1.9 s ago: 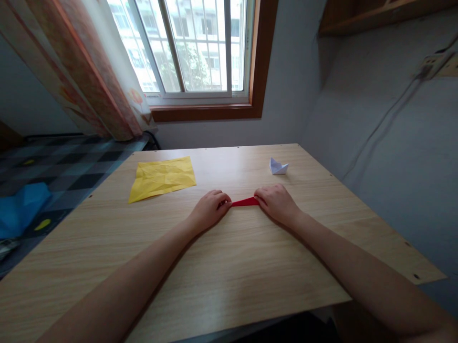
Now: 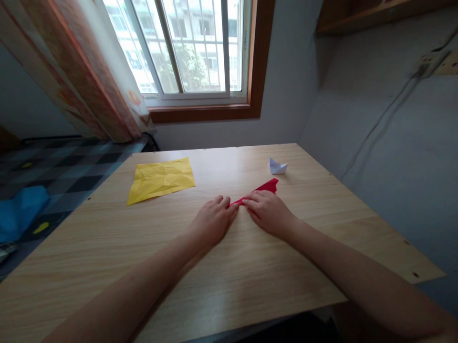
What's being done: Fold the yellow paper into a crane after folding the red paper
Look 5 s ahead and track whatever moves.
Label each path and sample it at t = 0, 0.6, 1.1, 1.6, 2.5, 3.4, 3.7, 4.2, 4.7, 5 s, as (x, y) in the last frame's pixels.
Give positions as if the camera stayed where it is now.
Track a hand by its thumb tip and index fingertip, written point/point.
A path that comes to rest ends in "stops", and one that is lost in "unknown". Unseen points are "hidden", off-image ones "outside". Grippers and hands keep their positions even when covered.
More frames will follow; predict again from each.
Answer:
left hand: (236, 214)/(236, 210) (230, 221)/(230, 216) (223, 224)/(223, 220) (215, 218)/(215, 222) (231, 206)/(225, 210) stops
right hand: (247, 208)/(242, 205) (248, 210)/(241, 207) (249, 210)/(240, 207) (249, 209)/(242, 205) (247, 210)/(237, 207) (263, 201)/(259, 202) (266, 201)/(263, 203) (247, 214)/(237, 208) (248, 213)/(240, 210) (251, 210)/(244, 208)

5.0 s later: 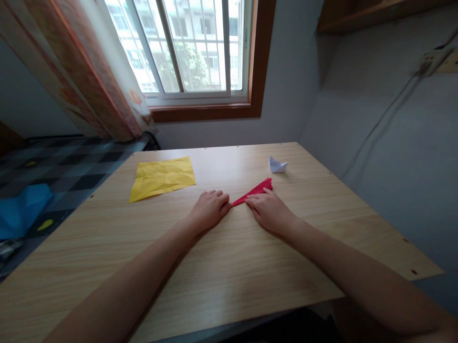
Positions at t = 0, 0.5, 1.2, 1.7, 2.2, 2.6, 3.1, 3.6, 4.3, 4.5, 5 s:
red paper airplane: (253, 192) (251, 193) (250, 194) (247, 196) (246, 197) (245, 197) (244, 197) (244, 198) (245, 203) (245, 203) (249, 203)
left hand: (231, 204)/(226, 207) (231, 204)/(225, 207) (231, 204)/(225, 208) (229, 205)/(226, 208) (223, 209)/(228, 208) (222, 207)/(228, 209) (228, 208)/(227, 207) (226, 205)/(229, 208) (231, 206)/(234, 206) stops
right hand: (251, 207)/(245, 206) (259, 200)/(259, 205) (262, 196)/(255, 184) (253, 203)/(245, 198) (254, 203)/(246, 198) (254, 203)/(245, 198) (252, 202)/(245, 194) (251, 201)/(251, 198) (251, 205)/(251, 202) (251, 205)/(251, 201) (256, 200)/(254, 197)

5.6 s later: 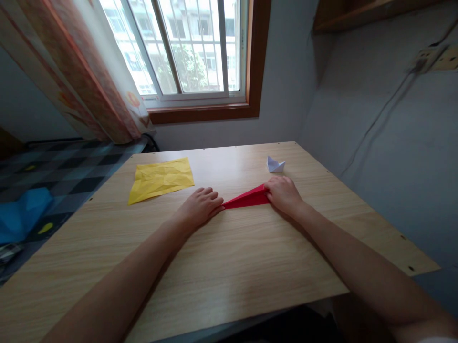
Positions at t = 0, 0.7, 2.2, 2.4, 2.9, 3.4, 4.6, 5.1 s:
red paper airplane: (251, 197) (244, 179) (257, 155) (259, 156) stops
yellow paper sheet: (162, 178) (162, 178) (162, 178) (162, 178) (162, 178) (162, 178) (221, 194) (219, 197)
left hand: (224, 207)/(217, 208) (223, 208)/(219, 210) (260, 168)/(255, 170) (264, 168)/(258, 171) (235, 174)/(231, 181) (178, 188)/(175, 176) (221, 226)/(230, 212) (222, 228)/(230, 214)
right hand: (268, 192)/(266, 192) (263, 180)/(264, 180) (248, 200)/(252, 210) (247, 200)/(252, 210) (247, 202)/(255, 212) (248, 202)/(259, 212) (255, 197)/(247, 193) (254, 195)/(246, 193)

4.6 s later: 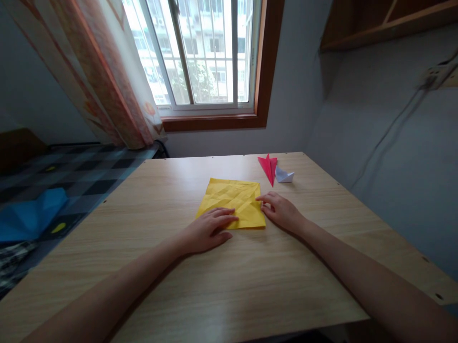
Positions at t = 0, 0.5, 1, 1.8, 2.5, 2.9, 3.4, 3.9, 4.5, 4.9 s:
left hand: (231, 235)/(240, 221) (231, 237)/(240, 223) (229, 231)/(229, 231) (214, 205)/(219, 209) (211, 210)/(220, 212) (207, 205)/(218, 209) (215, 212)/(217, 200) (212, 206)/(213, 208) (211, 205)/(205, 185) (217, 212)/(224, 205)
right hand: (264, 207)/(256, 202) (264, 205)/(256, 202) (267, 207)/(256, 202) (266, 208)/(255, 208) (267, 207)/(258, 207) (266, 202)/(271, 211) (265, 202)/(271, 208) (264, 200)/(269, 207) stops

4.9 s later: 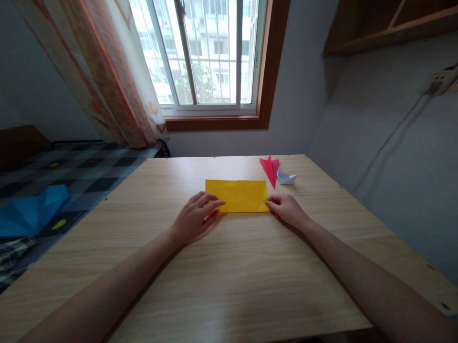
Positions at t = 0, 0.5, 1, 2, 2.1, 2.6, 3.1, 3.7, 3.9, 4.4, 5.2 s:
yellow paper sheet: (237, 196) (240, 198) (238, 198) (234, 201) (234, 201) (234, 201) (235, 200) (236, 201) (236, 203) (238, 208) (236, 215)
left hand: (218, 212)/(225, 205) (230, 229)/(238, 211) (230, 229)/(238, 212) (230, 229)/(239, 220) (230, 229)/(239, 220) (229, 229)/(237, 219) (229, 229)/(238, 216) (229, 229)/(239, 217) (229, 228)/(239, 218) (230, 230)/(241, 224) (230, 228)/(233, 228)
right hand: (266, 203)/(267, 209) (268, 202)/(265, 199) (268, 203)/(262, 199) (246, 225)/(240, 221) (246, 225)/(239, 222) (247, 224)/(240, 221) (250, 226)/(242, 219) (261, 219)/(264, 224) (267, 216)/(268, 216) (250, 227)/(242, 218) (249, 231)/(241, 226)

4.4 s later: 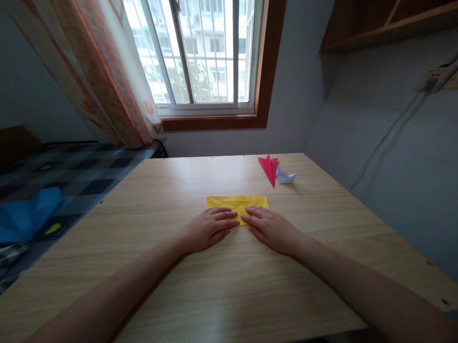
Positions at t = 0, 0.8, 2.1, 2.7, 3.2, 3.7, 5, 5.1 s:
yellow paper sheet: (238, 209) (235, 216) (239, 219) (237, 217) (235, 210) (238, 214) (235, 209) (235, 210)
left hand: (230, 232)/(240, 225) (230, 229)/(233, 229) (230, 233)/(237, 214) (218, 227)/(223, 207) (206, 205)/(209, 195) (226, 227)/(232, 220) stops
right hand: (250, 228)/(241, 219) (249, 231)/(241, 227) (246, 229)/(241, 213) (256, 217)/(252, 204) (258, 215)/(255, 203) (255, 219)/(255, 214) (251, 234)/(249, 238) (251, 233)/(250, 238)

